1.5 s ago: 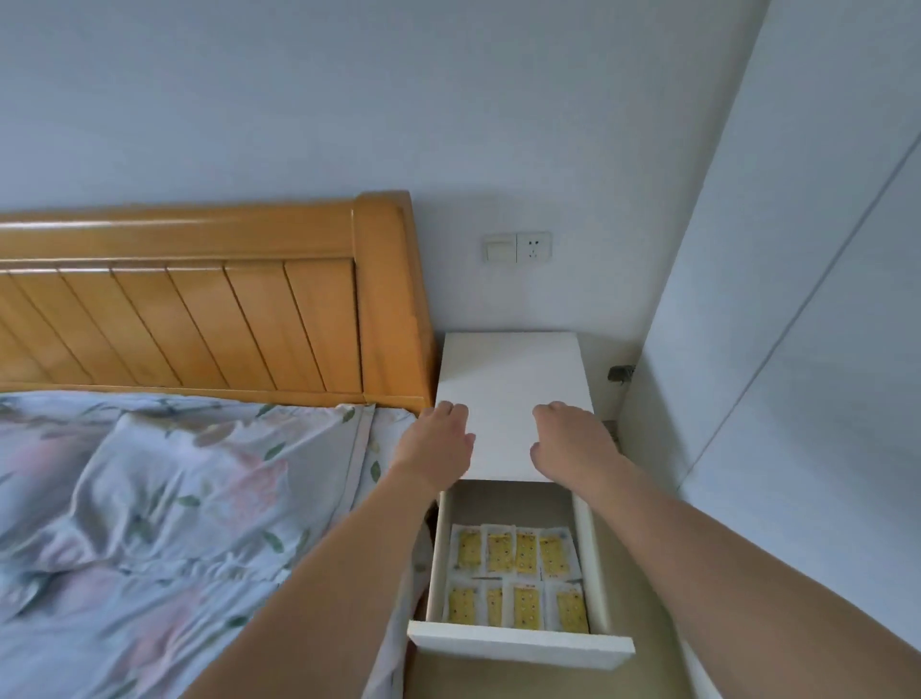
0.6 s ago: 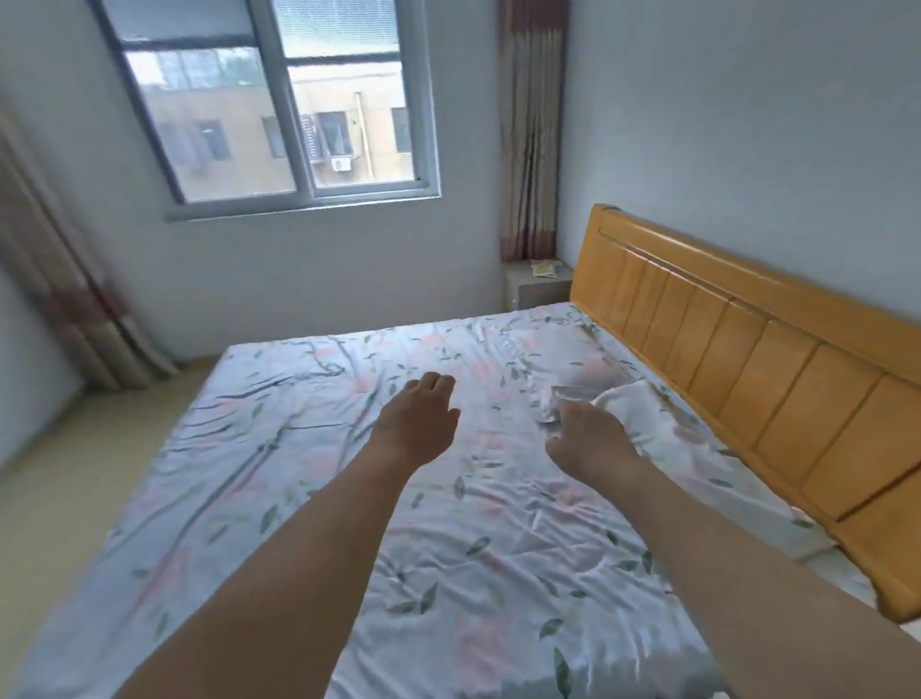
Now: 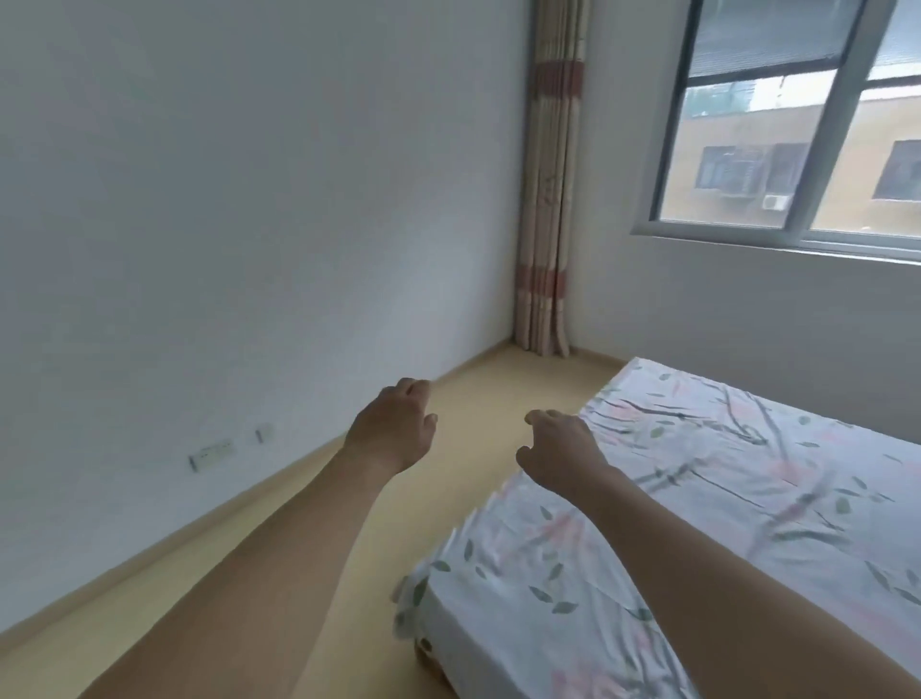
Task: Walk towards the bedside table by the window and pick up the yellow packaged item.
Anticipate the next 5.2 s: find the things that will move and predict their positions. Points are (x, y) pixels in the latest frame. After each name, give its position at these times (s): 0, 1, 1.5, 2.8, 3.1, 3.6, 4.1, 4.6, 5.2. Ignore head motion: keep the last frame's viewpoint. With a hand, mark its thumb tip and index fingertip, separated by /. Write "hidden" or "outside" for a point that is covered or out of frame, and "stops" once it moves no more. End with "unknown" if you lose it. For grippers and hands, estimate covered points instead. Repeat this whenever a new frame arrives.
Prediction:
left hand: (432, 409)/(426, 382) (243, 272)/(241, 263) (273, 237)/(273, 230) (467, 210)/(470, 208) (497, 208)/(501, 206) (568, 200)/(574, 196) (637, 204)/(644, 200) (716, 210)/(726, 206) (830, 218)/(842, 216)
right hand: (530, 449)/(531, 427) (300, 287)/(303, 277) (312, 253)/(316, 246) (479, 218)/(487, 213) (506, 217)/(514, 214) (576, 211)/(586, 208) (642, 215)/(652, 214) (718, 219)/(732, 218) (827, 226)/(844, 225)

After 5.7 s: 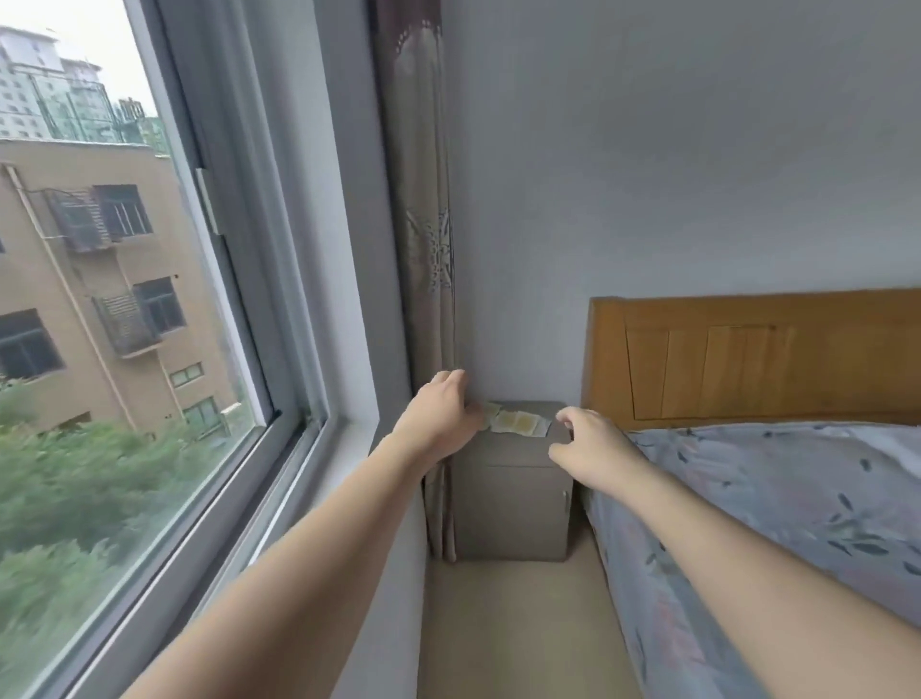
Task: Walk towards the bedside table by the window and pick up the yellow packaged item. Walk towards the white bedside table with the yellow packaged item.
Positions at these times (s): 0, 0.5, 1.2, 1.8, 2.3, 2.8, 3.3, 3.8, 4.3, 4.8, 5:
yellow packet with white border: hidden (491, 412) (491, 412) (493, 411) (501, 390) (604, 321) (828, 353) outside hidden hidden hidden
yellow packet with white border: hidden (526, 424) (526, 424) (527, 423) (539, 391) (628, 318) (850, 355) outside hidden hidden hidden
left hand: (469, 402)/(459, 405) (495, 353)/(489, 355) (491, 380)/(489, 384) (499, 407)/(484, 405) (498, 385)/(500, 386) (601, 314)/(602, 315) (824, 338)/(825, 342) outside unknown
right hand: (556, 443)/(557, 411) (548, 362)/(553, 353) (524, 390)/(527, 393) (528, 415)/(537, 414) (544, 386)/(543, 385) (634, 319)/(635, 315) (862, 354)/(888, 345) unknown

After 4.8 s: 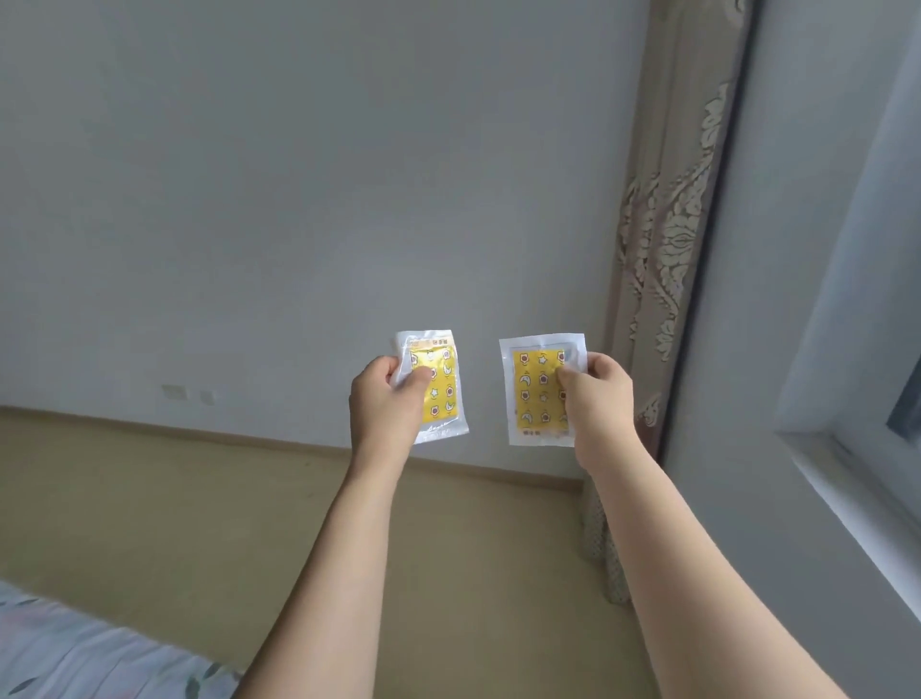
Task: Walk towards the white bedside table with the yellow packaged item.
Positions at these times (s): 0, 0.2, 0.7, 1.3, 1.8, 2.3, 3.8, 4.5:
yellow packet with white border: (432, 385) (447, 344) (361, 312) (232, 290) (154, 264) (50, 269) outside outside
yellow packet with white border: (543, 391) (530, 351) (416, 302) (277, 282) (188, 262) (87, 266) outside outside
left hand: (425, 369)/(406, 389) (442, 331)/(422, 349) (356, 303)/(352, 312) (227, 284)/(225, 289) (149, 257)/(146, 261) (45, 263)/(44, 266) outside outside
right hand: (568, 370)/(558, 364) (552, 328)/(544, 327) (428, 289)/(422, 285) (284, 270)/(278, 269) (194, 250)/(189, 251) (92, 257)/(86, 257) outside outside

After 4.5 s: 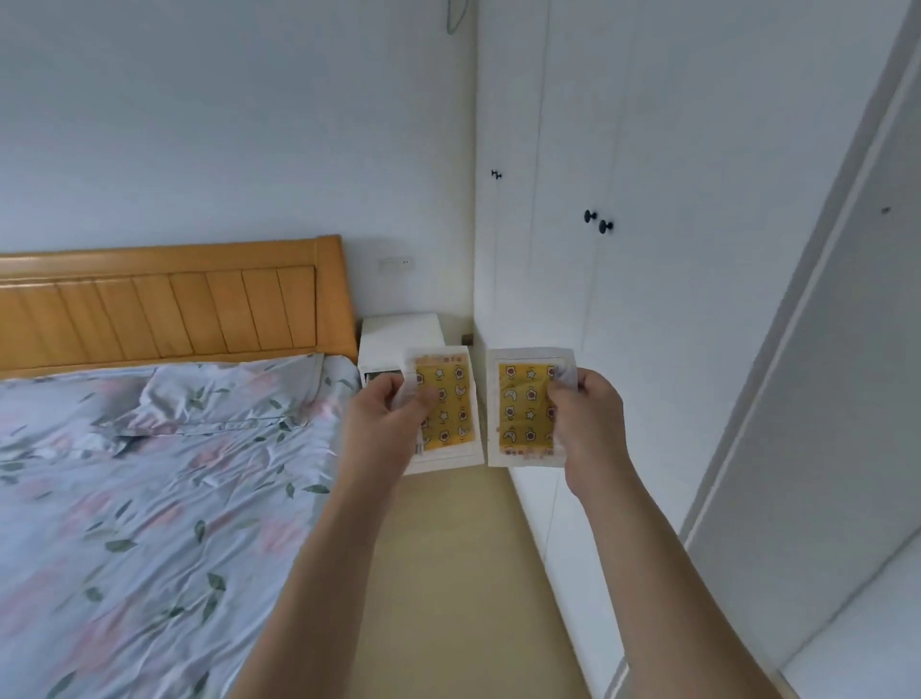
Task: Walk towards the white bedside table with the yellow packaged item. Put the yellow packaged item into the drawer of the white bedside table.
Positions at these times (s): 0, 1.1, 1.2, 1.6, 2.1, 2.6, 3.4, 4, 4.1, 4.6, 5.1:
yellow packet with white border: (442, 408) (373, 258) (374, 260) (378, 336) (383, 401) (378, 410) (383, 422) (381, 402) (381, 402) (381, 402) hidden
yellow packet with white border: (528, 406) (411, 264) (410, 266) (402, 351) (401, 416) (395, 423) (395, 423) (393, 400) (393, 400) (393, 400) hidden
left hand: (432, 387)/(432, 387) (367, 262)/(364, 261) (368, 262)/(358, 258) (375, 336)/(373, 325) (382, 398)/(384, 394) (380, 403)/(381, 401) (378, 414)/(379, 416) (377, 340)/(374, 336) (370, 308)/(366, 303) (320, 248)/(312, 241) (159, 311)/(128, 306)
right hand: (560, 379)/(548, 372) (424, 262)/(420, 266) (423, 263)/(420, 267) (411, 346)/(409, 343) (405, 410)/(404, 410) (405, 415)/(404, 417) (405, 410)/(403, 412) (393, 341)/(395, 340) (387, 309)/(388, 307) (347, 250)/(347, 251) (211, 303)/(197, 304)

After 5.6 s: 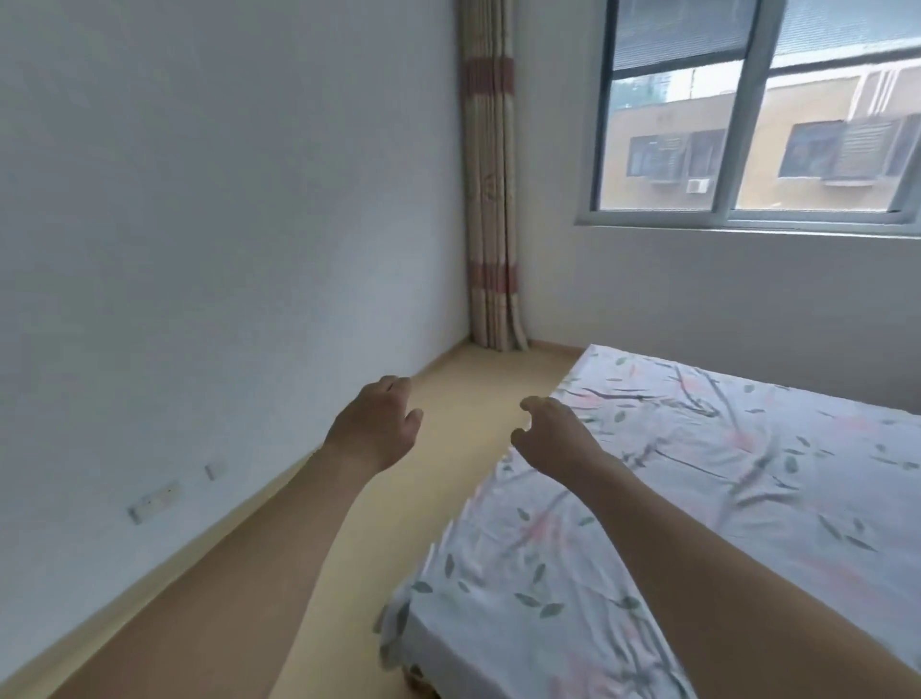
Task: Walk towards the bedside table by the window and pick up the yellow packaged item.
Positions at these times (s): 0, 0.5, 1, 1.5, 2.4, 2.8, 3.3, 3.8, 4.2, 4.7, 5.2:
left hand: (416, 406)/(409, 381) (263, 362)/(262, 345) (289, 274)/(290, 264) (338, 237)/(340, 230) (461, 206)/(463, 202) (504, 198)/(507, 193) (575, 200)/(581, 195) (650, 200)/(658, 196) (715, 200)/(723, 199) (823, 204)/(835, 203) outside
right hand: (526, 431)/(525, 407) (327, 371)/(330, 358) (340, 290)/(346, 282) (372, 250)/(375, 250) (478, 215)/(483, 211) (518, 206)/(525, 203) (586, 208)/(595, 206) (657, 208)/(667, 207) (718, 206)/(730, 205) (824, 213)/(839, 213) outside

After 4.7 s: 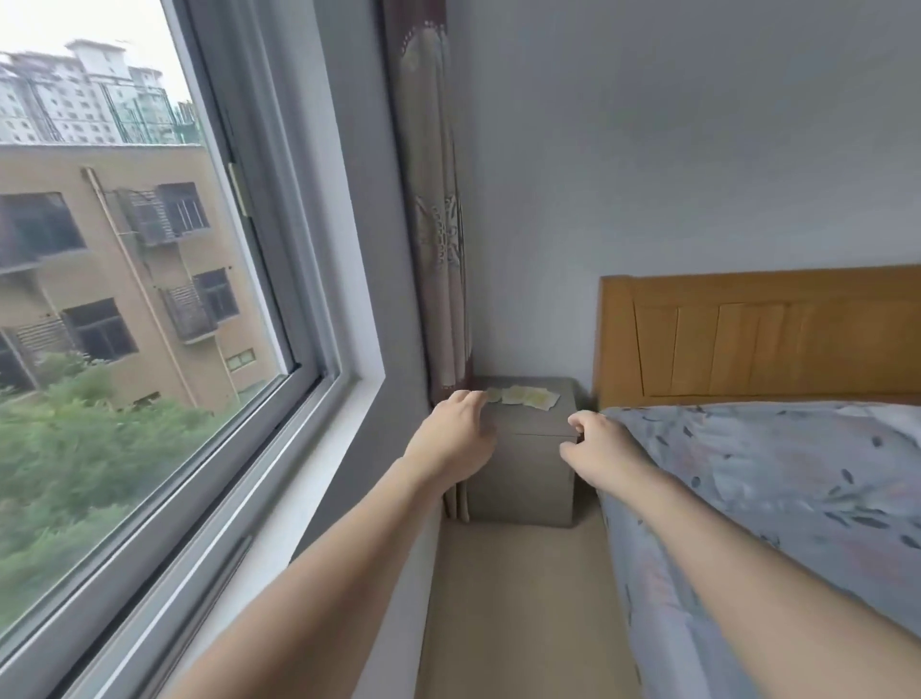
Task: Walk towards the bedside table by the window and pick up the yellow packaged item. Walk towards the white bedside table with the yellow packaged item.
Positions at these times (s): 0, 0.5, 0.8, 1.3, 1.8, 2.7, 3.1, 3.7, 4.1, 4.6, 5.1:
yellow packet with white border: hidden (518, 393) (518, 393) (518, 393) (519, 391) (538, 307) (616, 294) (883, 498) outside hidden hidden
yellow packet with white border: hidden (539, 397) (539, 397) (539, 397) (541, 398) (566, 307) (642, 296) (879, 547) hidden hidden hidden
left hand: (488, 421)/(490, 398) (485, 335)/(481, 340) (503, 313)/(499, 316) (510, 329)/(503, 332) (526, 391)/(507, 389) (534, 306)/(534, 310) (611, 293)/(613, 291) (857, 477)/(860, 482) outside unknown
right hand: (567, 441)/(571, 414) (535, 344)/(539, 338) (550, 317)/(556, 315) (546, 341)/(547, 341) (535, 397)/(556, 401) (571, 310)/(570, 310) (648, 302)/(649, 305) (876, 581)/(861, 562) unknown

